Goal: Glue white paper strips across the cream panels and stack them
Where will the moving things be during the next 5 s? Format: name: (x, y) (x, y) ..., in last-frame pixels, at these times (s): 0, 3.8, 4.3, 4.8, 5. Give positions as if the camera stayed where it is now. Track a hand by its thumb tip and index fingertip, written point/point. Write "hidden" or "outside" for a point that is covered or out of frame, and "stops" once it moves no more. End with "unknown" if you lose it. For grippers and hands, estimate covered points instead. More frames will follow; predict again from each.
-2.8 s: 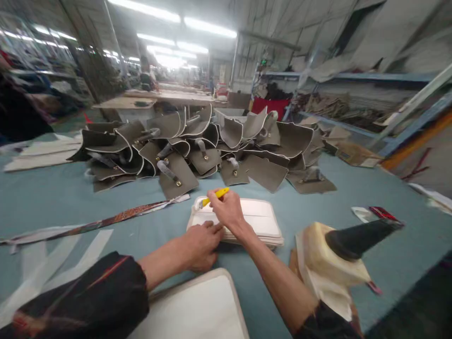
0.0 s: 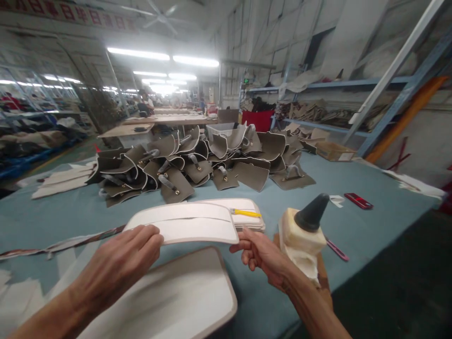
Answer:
cream panel with rounded corners: (182, 222) (166, 316) stops

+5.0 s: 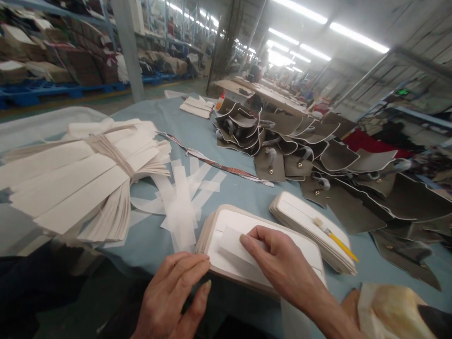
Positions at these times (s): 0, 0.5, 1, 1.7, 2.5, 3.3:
white paper strip: (267, 271) (266, 266) (269, 269) (268, 270) (261, 253) (263, 251)
left hand: (201, 280)/(212, 267) (199, 267)/(208, 254) (206, 266)/(209, 243) (217, 260)/(210, 218) (226, 276)/(229, 234) (232, 281)/(238, 233)
right hand: (243, 234)/(251, 258) (237, 227)/(242, 244) (235, 228)/(238, 244) (238, 229)/(240, 243) (267, 239)/(267, 253) (298, 245)/(298, 256)

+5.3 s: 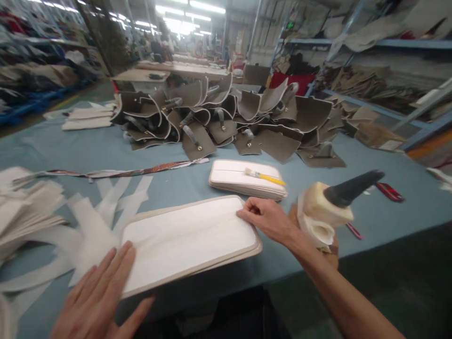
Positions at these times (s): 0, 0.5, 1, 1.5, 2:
right hand: (241, 211)/(248, 217) (214, 271)/(214, 223) (217, 265)/(218, 225) (219, 262)/(226, 223) (219, 262)/(225, 222)

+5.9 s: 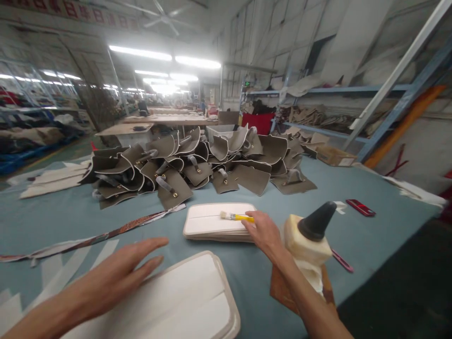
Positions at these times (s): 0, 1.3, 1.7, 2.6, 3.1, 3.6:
yellow-handled glue brush: (241, 218) (239, 208) (323, 217) (336, 275) (357, 284) (368, 287)
left hand: (166, 255)/(176, 239) (208, 243)/(216, 231) (209, 237)/(215, 228) (217, 241)/(215, 227) stops
right hand: (246, 220)/(246, 215) (237, 203)/(236, 209) (316, 209)/(312, 215) (323, 264)/(324, 274) (342, 271)/(343, 283) (353, 272)/(355, 287)

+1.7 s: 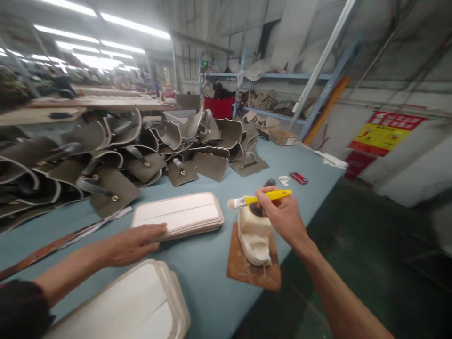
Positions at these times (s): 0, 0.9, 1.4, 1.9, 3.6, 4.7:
yellow-handled glue brush: (258, 199) (274, 246) (287, 250) (292, 252) (156, 210) (221, 195)
left hand: (155, 243)/(167, 230) (164, 245)/(166, 228) (161, 245)/(166, 229) (162, 243)/(166, 228) (149, 255)/(168, 236) (148, 255)/(168, 232)
right hand: (255, 192)/(254, 197) (267, 239)/(268, 246) (279, 241)/(281, 250) (285, 241)/(289, 251) (153, 202)/(156, 211) (219, 190)/(222, 196)

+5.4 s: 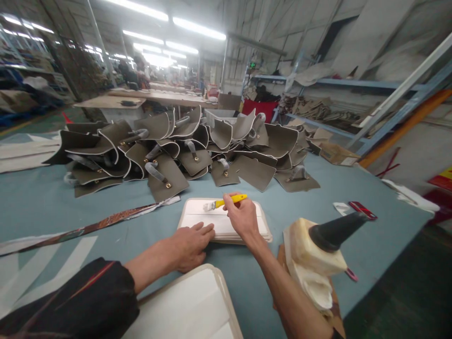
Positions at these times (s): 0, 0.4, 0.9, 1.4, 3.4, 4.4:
yellow-handled glue brush: (225, 202) (209, 207) (267, 214) (288, 211) (243, 224) (243, 224)
cream panel with rounded corners: (222, 217) (222, 217) (222, 217) (222, 217) (141, 261) outside
right hand: (225, 194)/(223, 202) (208, 201)/(206, 208) (269, 207)/(265, 215) (292, 205)/(287, 213) (216, 303)/(224, 305) outside/(239, 292)

